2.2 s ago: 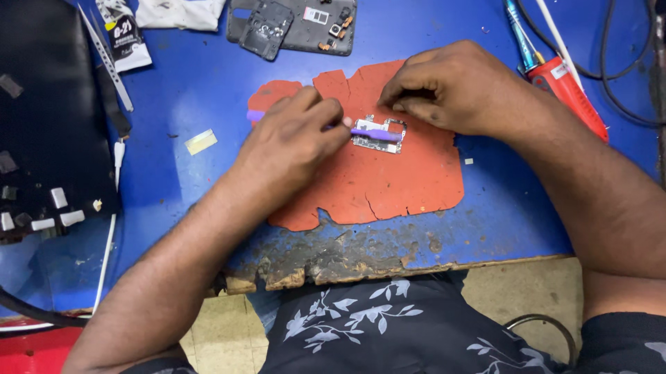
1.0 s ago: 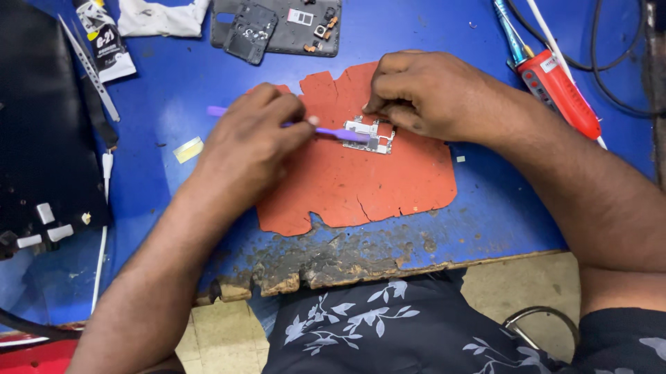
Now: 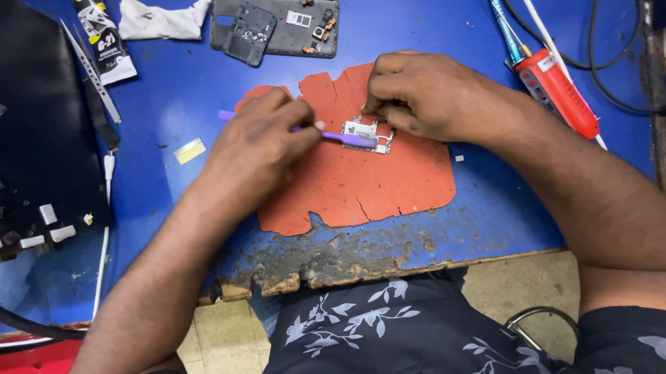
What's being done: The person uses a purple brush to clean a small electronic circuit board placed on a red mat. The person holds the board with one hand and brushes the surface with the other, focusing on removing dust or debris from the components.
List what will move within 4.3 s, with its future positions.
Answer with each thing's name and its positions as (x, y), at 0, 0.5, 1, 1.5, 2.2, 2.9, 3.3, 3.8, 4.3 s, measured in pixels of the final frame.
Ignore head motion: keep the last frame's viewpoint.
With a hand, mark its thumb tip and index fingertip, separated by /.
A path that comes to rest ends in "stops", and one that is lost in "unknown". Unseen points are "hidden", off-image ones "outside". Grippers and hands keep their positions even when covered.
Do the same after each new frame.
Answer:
purple toothbrush: (326, 135) (322, 133) (341, 132) (341, 131) (348, 133) (342, 132) (335, 131) (350, 134) (328, 130)
left hand: (297, 146)/(317, 132) (303, 145)/(314, 131) (315, 148)/(324, 135) (315, 146)/(326, 135) (317, 151)/(320, 146) (317, 148)/(329, 133) (316, 143)/(323, 130) (321, 154)/(327, 145) (301, 142)/(313, 128)

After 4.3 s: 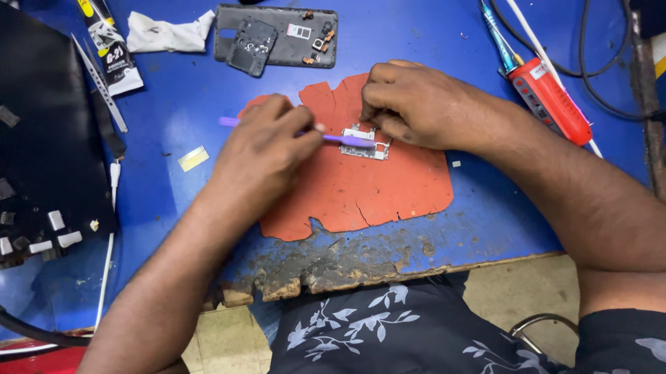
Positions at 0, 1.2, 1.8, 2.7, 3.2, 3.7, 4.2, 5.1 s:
purple toothbrush: (327, 137) (322, 142) (328, 140) (350, 141) (336, 139) (325, 136) (337, 140) (345, 141)
left hand: (301, 149)/(313, 136) (294, 155)/(314, 139) (302, 152)/(318, 137) (323, 158)/(326, 151) (312, 152)/(326, 137) (298, 152)/(316, 135) (307, 154)/(322, 139) (315, 154)/(327, 144)

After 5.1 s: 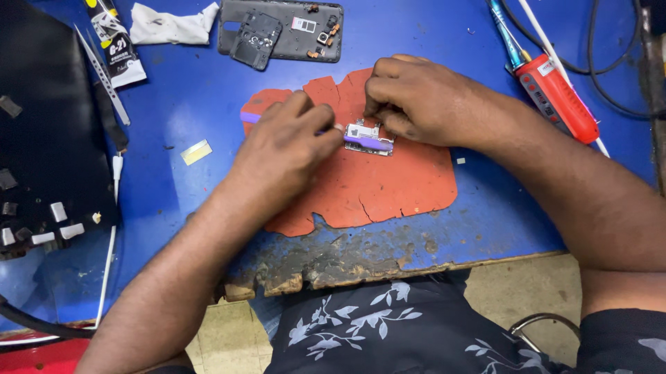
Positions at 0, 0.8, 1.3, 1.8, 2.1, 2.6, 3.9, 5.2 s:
purple toothbrush: (347, 138) (317, 137) (365, 69) (394, 109) (401, 114) (377, 131) (373, 135) (378, 133)
small circuit board: (369, 139) (370, 140) (370, 140) (357, 137) stops
left hand: (316, 150)/(329, 140) (311, 130)/(311, 125) (361, 150)/(363, 86) (346, 162)/(337, 126) (343, 162)/(336, 129) (342, 163)/(336, 132) (340, 165)/(343, 132) (342, 164)/(343, 133)
right hand: (382, 119)/(377, 112) (377, 109)/(365, 93) (414, 84)/(400, 63) (426, 106)/(415, 93) (436, 114)/(420, 107) (422, 127)/(409, 118) (416, 133)/(402, 124) (422, 130)/(411, 121)

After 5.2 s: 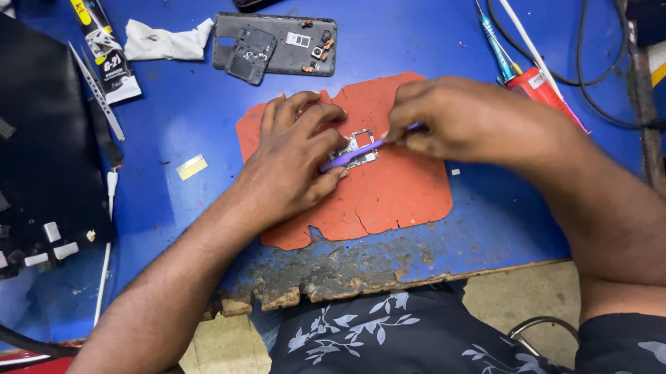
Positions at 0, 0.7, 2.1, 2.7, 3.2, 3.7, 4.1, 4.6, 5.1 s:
purple toothbrush: (375, 144) (385, 135) (382, 145) (385, 148) (398, 135) (379, 149) (395, 137) (385, 150) (384, 150)
left hand: (339, 176)/(340, 145) (337, 175)/(340, 144) (311, 173)/(338, 147) (310, 172)/(338, 147) (309, 169)/(342, 146) stops
right hand: (418, 142)/(407, 133) (415, 141)/(398, 132) (426, 149)/(397, 135) (429, 146)/(404, 137) (432, 143)/(415, 136) (421, 153)/(407, 144) (428, 147)/(410, 140) stops

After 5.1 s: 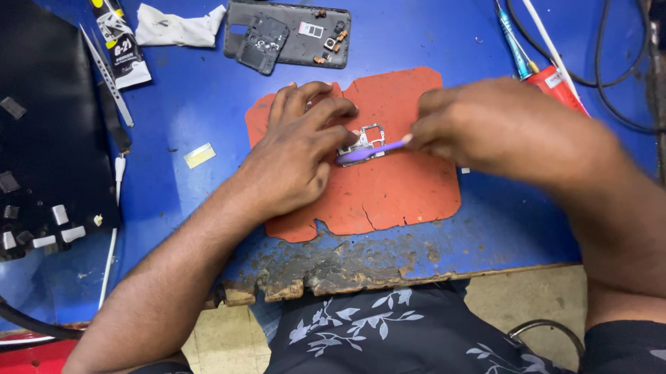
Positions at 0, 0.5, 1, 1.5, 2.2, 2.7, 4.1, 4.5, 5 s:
purple toothbrush: (392, 145) (408, 129) (393, 139) (394, 137) (387, 145) (397, 146) (407, 138) (401, 135) (405, 132)
right hand: (438, 149)/(411, 138) (441, 136)/(425, 131) (436, 147)/(411, 134) (439, 141)/(417, 129) (434, 150)/(407, 138) (440, 154)/(419, 141) (440, 152)/(420, 138) stops

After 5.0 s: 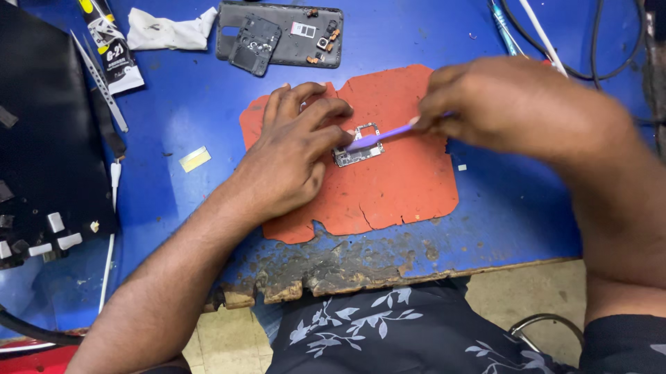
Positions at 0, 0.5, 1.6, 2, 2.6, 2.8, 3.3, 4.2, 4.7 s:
purple toothbrush: (400, 131) (377, 143) (402, 129) (395, 134) (394, 140) (393, 142) (383, 147) (391, 133) (395, 131)

